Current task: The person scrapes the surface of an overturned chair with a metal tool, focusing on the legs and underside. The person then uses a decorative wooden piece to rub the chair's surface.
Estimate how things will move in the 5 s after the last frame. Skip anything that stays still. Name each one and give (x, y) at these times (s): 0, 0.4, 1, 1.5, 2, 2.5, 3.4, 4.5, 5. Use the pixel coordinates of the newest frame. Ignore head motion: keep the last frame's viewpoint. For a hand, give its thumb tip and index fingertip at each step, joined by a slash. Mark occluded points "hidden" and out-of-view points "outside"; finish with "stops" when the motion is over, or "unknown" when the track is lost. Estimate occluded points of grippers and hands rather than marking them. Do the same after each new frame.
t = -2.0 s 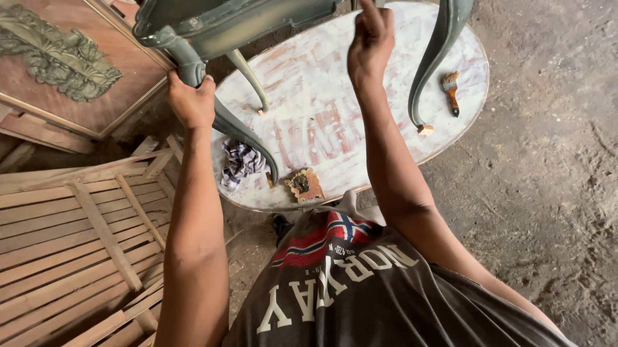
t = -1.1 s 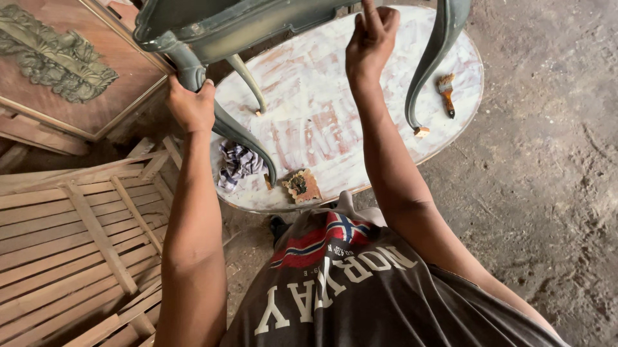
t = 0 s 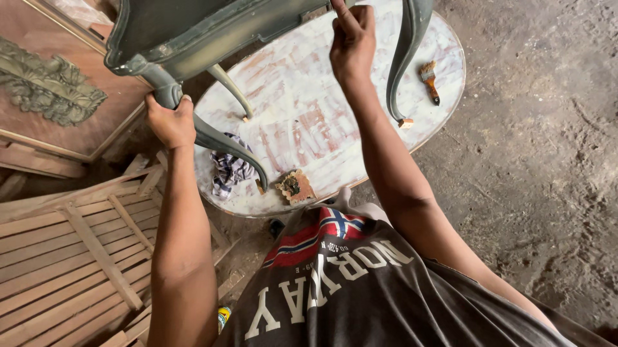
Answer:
dark green wooden side table with curved legs: (246, 27) (244, 26) (249, 26) (248, 34) (250, 36) (252, 36) (251, 35) (258, 39) (263, 41)
metal scraping knife: (333, 8) (309, 8) (345, 1) (374, 0) (385, 5) (393, 1) (378, 4) (433, 9) (371, 115)
left hand: (185, 96)/(163, 91) (184, 98)/(163, 95) (186, 99)/(164, 96) (185, 101)/(162, 97) (186, 101)/(164, 96) (185, 103)/(165, 99) (184, 103)/(164, 100) (190, 107)/(167, 99) (189, 112)/(167, 112)
right hand: (341, 20)/outside (326, 29)/(321, 3) (356, 22)/outside (367, 18)/outside (384, 11)/outside (397, 4)/outside (377, 18)/(380, 2) (443, 13)/outside (378, 113)/(378, 113)

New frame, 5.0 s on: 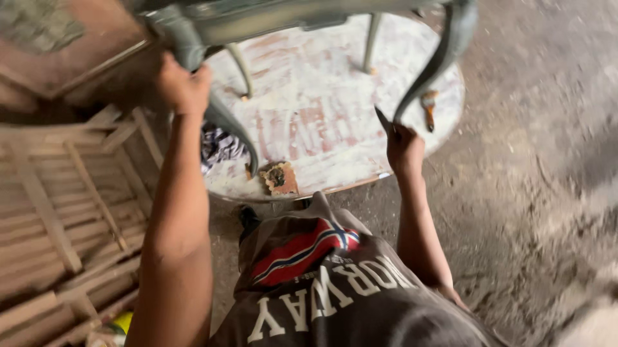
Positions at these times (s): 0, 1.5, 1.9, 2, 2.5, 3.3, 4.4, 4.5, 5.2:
dark green wooden side table with curved legs: (304, 13) (391, 34) outside outside outside outside outside stops
metal scraping knife: (386, 124) (281, 111) (241, 31) (235, 18) (230, 20) (227, 28) hidden hidden hidden
left hand: (205, 63)/(180, 55) (236, 51)/(224, 44) (229, 50)/(206, 27) (228, 51)/(204, 26) (231, 52)/(204, 22) (226, 54)/(206, 32) (222, 52)/(211, 45) (224, 52)/(212, 45) (224, 53)/(215, 51)
right hand: (394, 125)/(393, 125) (289, 125)/(284, 111) (258, 47)/(245, 29) (250, 43)/(237, 21) (243, 48)/(227, 21) (248, 48)/(220, 23) (251, 26)/(228, 8) (246, 22)/(220, 5) (240, 32)/(216, 13)

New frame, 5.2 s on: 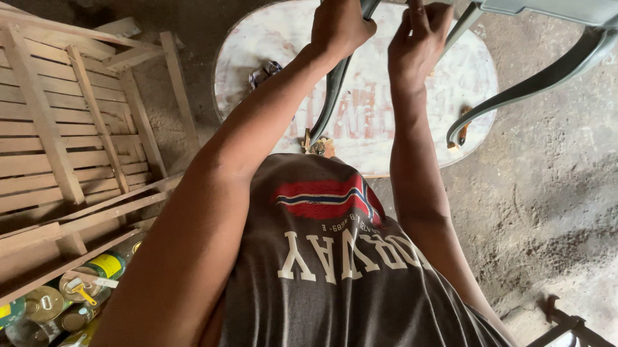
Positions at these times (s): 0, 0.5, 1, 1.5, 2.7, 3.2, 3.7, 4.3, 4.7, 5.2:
dark green wooden side table with curved legs: (502, 6) (509, 12) (570, 67) (506, 3) (506, 2) (504, 4) (500, 6) (500, 1) (501, 6) (488, 10)
metal scraping knife: hidden hidden hidden (408, 6) hidden hidden hidden (413, 19) (462, 63) (421, 6)
left hand: (365, 22)/(356, 16) (367, 22)/(360, 11) (370, 15)/(364, 9) (360, 18)/(351, 12) (363, 19)/(354, 12) (361, 19)/(351, 19) (362, 20)/(351, 16) (362, 23)/outside (367, 25)/outside (367, 31)/(354, 3)
right hand: (411, 13)/outside (395, 25)/outside (388, 11)/outside (405, 19)/outside (421, 5)/outside outside outside (421, 36)/(418, 21) (460, 78)/(457, 72) (418, 20)/outside

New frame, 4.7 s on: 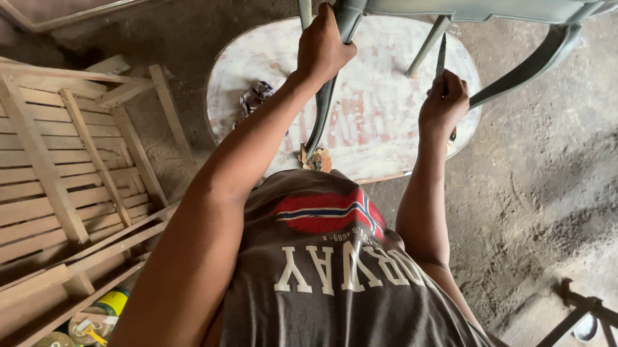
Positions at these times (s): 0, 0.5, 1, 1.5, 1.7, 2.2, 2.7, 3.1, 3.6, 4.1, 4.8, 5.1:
dark green wooden side table with curved legs: (468, 9) (457, 14) (462, 17) (457, 21) (457, 25) (528, 69) (526, 67) (527, 68) (525, 66) (522, 66) stops
metal scraping knife: (441, 64) (395, 17) (420, 22) (404, 20) (400, 24) (405, 28) (409, 32) hidden hidden hidden hidden (399, 32)
right hand: (442, 78)/(438, 72) (394, 30)/(400, 10) (417, 36)/(425, 18) (397, 35)/(408, 12) (398, 30)/(408, 11) (404, 17)/(404, 28) (406, 35)/(416, 19) (397, 32)/(410, 11) (388, 32)/(396, 7) (384, 34)/(387, 5) (393, 25)/(396, 10) (396, 28)/(397, 14)

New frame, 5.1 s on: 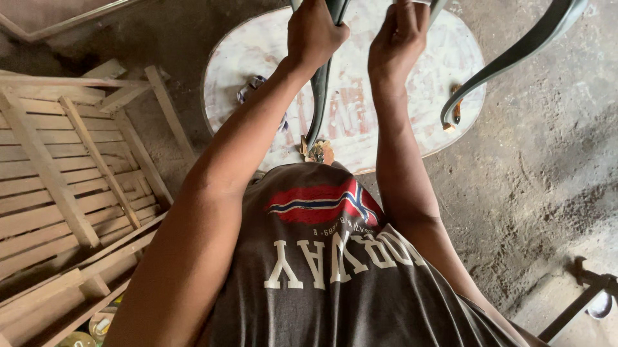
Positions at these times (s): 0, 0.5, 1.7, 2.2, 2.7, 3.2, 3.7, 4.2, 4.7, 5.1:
dark green wooden side table with curved legs: (533, 40) (535, 36) hidden hidden (298, 106) (387, 20) (421, 15) (396, 22) (367, 29) (384, 45)
metal scraping knife: (396, 10) hidden (403, 84) (409, 160) (410, 136) (392, 71) (391, 69) hidden hidden hidden
right hand: (393, 5)/outside (388, 7)/outside (401, 90)/(397, 84) (407, 159)/(402, 156) (414, 134)/(408, 134) (401, 66)/(394, 63) (411, 51)/(405, 45) (414, 57)/(402, 50) (424, 66)/(410, 57) (470, 72)/(452, 61)

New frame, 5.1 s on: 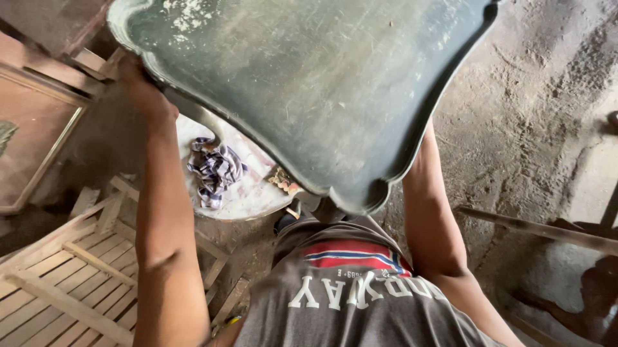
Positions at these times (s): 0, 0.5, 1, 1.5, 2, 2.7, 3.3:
dark green wooden side table with curved legs: (314, 82) (359, 62) (361, 18) (336, 14) (329, 20) (368, 48) (417, 51)
metal scraping knife: hidden hidden (484, 183) (470, 157) (488, 103) (480, 114) (495, 122)
left hand: (118, 51)/(138, 43) (140, 21)/(168, 53) outside/(181, 0) (215, 6)/(174, 20) (200, 24)/(167, 35) (233, 42)/(205, 43) (434, 69)/(424, 6)
right hand: (415, 68)/(389, 62) (471, 55)/(461, 51) (477, 182)/(472, 188) (472, 171)/(477, 162) (482, 119)/(479, 115) (471, 128)/(473, 131) (468, 123)/(487, 131)

